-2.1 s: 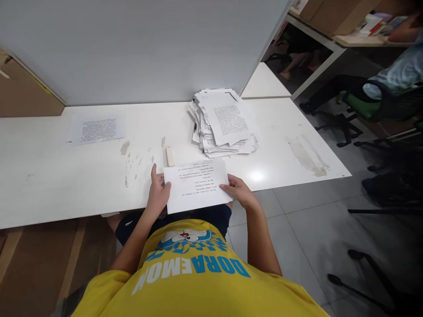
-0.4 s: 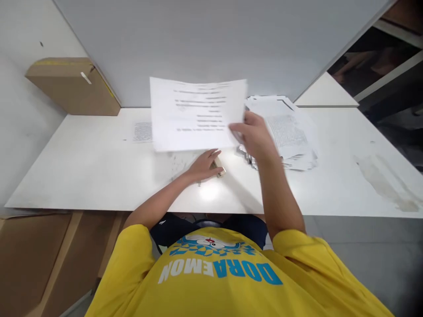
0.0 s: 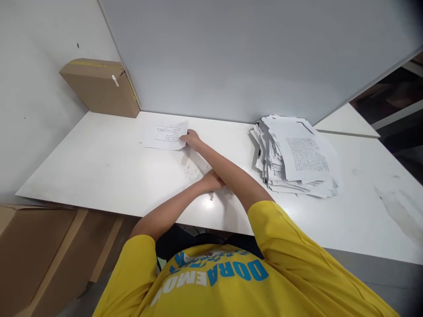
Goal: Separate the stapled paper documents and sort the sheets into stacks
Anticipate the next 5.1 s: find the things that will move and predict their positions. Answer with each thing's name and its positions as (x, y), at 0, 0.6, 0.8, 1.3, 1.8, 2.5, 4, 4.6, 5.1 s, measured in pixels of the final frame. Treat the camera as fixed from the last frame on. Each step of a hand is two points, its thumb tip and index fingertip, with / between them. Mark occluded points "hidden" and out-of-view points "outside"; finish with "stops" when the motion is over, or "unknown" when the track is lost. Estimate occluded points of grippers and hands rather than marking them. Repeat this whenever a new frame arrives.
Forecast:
paper set with short text lines: (196, 130) (170, 132) stops
paper set with dense paragraph text: (307, 155) (307, 155) (312, 153) (312, 151) (315, 153) (301, 205) (268, 220) (268, 209) (269, 209)
left hand: (226, 183)/(226, 184) (233, 179)/(237, 176) (233, 178)/(237, 172) (234, 175)/(236, 169) (235, 174)/(235, 169) (263, 186)/(254, 168) (224, 190)/(226, 182) (228, 189)/(239, 189) (224, 188)/(238, 191)

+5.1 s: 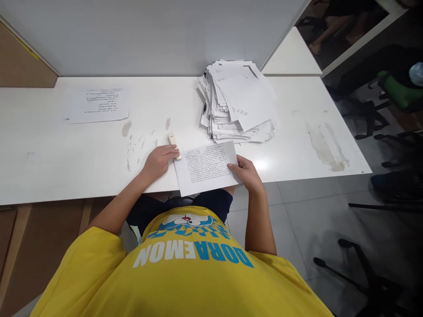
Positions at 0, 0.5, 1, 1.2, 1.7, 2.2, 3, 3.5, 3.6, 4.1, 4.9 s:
small cream stapler: (174, 146) (172, 151) (174, 155) (175, 154) (177, 152) (176, 153) hidden hidden hidden hidden hidden
paper set with dense paragraph text: (208, 167) (257, 89) (88, 104) (98, 112) (96, 105) stops
mostly blank paper set with small logo: (246, 100) (246, 100) (246, 100) (246, 100) (246, 100) (241, 100) (197, 154) (179, 161) (174, 163) (165, 179) (162, 177)
left hand: (166, 157)/(179, 157) (166, 156)/(176, 150) (178, 160)/(178, 148) (178, 162)/(180, 153) (180, 162)/(181, 146) (179, 160)/(181, 142) (180, 177)/(186, 155) (171, 169)/(172, 163) (169, 172)/(167, 167) (146, 176)/(140, 163) (147, 169)/(146, 165)
right hand: (227, 163)/(224, 159) (265, 125)/(264, 128) (116, 103)/(115, 102) (112, 109)/(120, 99) (176, 116)/(176, 100) (240, 123)/(234, 117) (217, 178)/(210, 171) (194, 192)/(199, 174) (201, 179)/(218, 154) (188, 173)/(198, 151) (192, 173)/(190, 160)

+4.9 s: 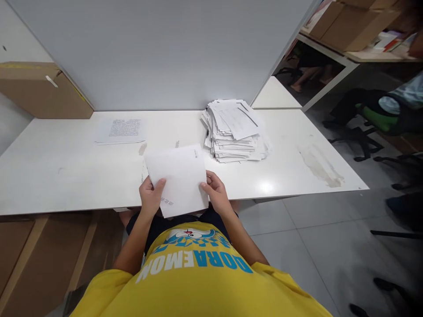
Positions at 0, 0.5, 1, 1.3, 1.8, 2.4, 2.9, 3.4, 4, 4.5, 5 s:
mostly blank paper set with small logo: (178, 180) (193, 185) (218, 186) (216, 187) (221, 186) (221, 184) (243, 153) (127, 125) (121, 131) stops
printed form set with dark stripe: (240, 121) (240, 121) (240, 121) (240, 121) (240, 121) (240, 121) (240, 121) (240, 121) (240, 121) (235, 118) (198, 171)
left hand: (163, 178)/(162, 176) (180, 179)/(177, 170) (180, 172)/(180, 161) (189, 173)/(191, 159) (196, 169)/(196, 161) (196, 168)/(200, 163) (196, 167)/(198, 167) (191, 162)/(195, 159) (189, 161)/(192, 154) (186, 155)/(188, 150) (160, 160)/(185, 153)
right hand: (202, 181)/(200, 172) (209, 193)/(205, 179) (221, 196)/(220, 191) (218, 197)/(220, 189) (223, 197)/(226, 191) (220, 195)/(222, 191) (243, 167)/(247, 167) (128, 137)/(130, 132) (194, 139)/(188, 138) (233, 134)/(231, 129) (232, 178)/(224, 176)

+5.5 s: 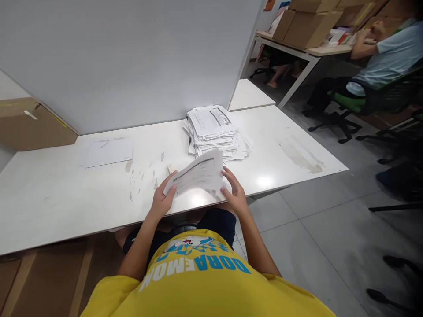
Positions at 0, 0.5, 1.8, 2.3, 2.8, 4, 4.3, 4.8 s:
printed form set with dark stripe: (196, 174) (193, 175) (207, 193) (209, 192) (126, 156) (114, 156) stops
left hand: (176, 186)/(176, 174) (175, 187)/(175, 181) (168, 189)/(181, 181) (168, 191)/(180, 181) stops
right hand: (222, 187)/(221, 173) (216, 176)/(216, 164) (225, 189)/(222, 186) (229, 184)/(228, 183) (146, 148)/(142, 141) (206, 135)/(205, 132) (207, 140)/(208, 136) (209, 144)/(209, 137)

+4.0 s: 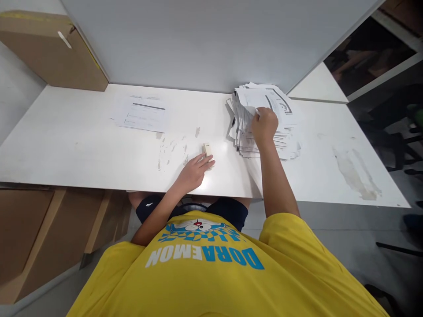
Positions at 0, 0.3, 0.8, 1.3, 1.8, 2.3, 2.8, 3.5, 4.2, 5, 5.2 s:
small cream stapler: (208, 152) (209, 154) (209, 154) (212, 154) (215, 153) (220, 151) (220, 151) (220, 151) (209, 151) stops
printed form set with dark band and table: (270, 106) (267, 106) (269, 108) (271, 102) (243, 152) (277, 157) (254, 161) (255, 177) (235, 184) (232, 182) (236, 184)
left hand: (201, 171)/(216, 163) (200, 170)/(213, 163) (199, 169)/(213, 162) (200, 168)/(212, 163) (227, 153)/(229, 147) (233, 167)/(232, 161) (223, 160)/(218, 151) (219, 180)/(220, 168) (201, 170)/(194, 162) (199, 167)/(197, 160) (199, 165)/(198, 151)
right hand: (255, 116)/(252, 112) (252, 122)/(254, 118) (253, 127)/(255, 119) (263, 121)/(255, 118) (232, 178)/(224, 167) (268, 172)/(265, 170) (250, 167)/(251, 163) (247, 187)/(244, 183) (259, 186)/(249, 179) (246, 188)/(245, 183) (252, 192)/(252, 185)

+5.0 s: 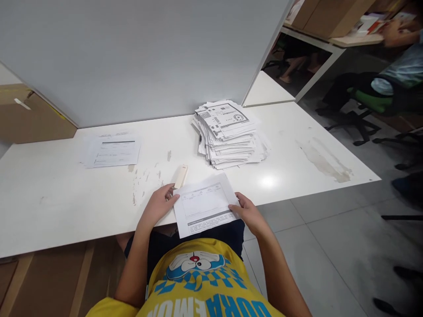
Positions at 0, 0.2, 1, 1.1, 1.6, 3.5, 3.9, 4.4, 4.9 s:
printed form set with dark band and table: (206, 205) (213, 205) (217, 205) (216, 204) (217, 203) (116, 155) (116, 157) (102, 151) (102, 151)
left hand: (177, 193)/(175, 185) (177, 191)/(174, 177) (185, 190)/(189, 176) (185, 189)/(189, 176) (187, 188)/(190, 174) (191, 197)/(193, 189) (190, 199)/(193, 179) (186, 194)/(190, 174) (184, 184)/(188, 171)
right hand: (228, 204)/(227, 199) (235, 208)/(234, 199) (241, 207)/(238, 198) (240, 205)/(237, 197) (241, 206)/(237, 198) (131, 154)/(131, 149) (132, 170)/(138, 151) (115, 158)/(118, 145) (219, 134)/(224, 126)

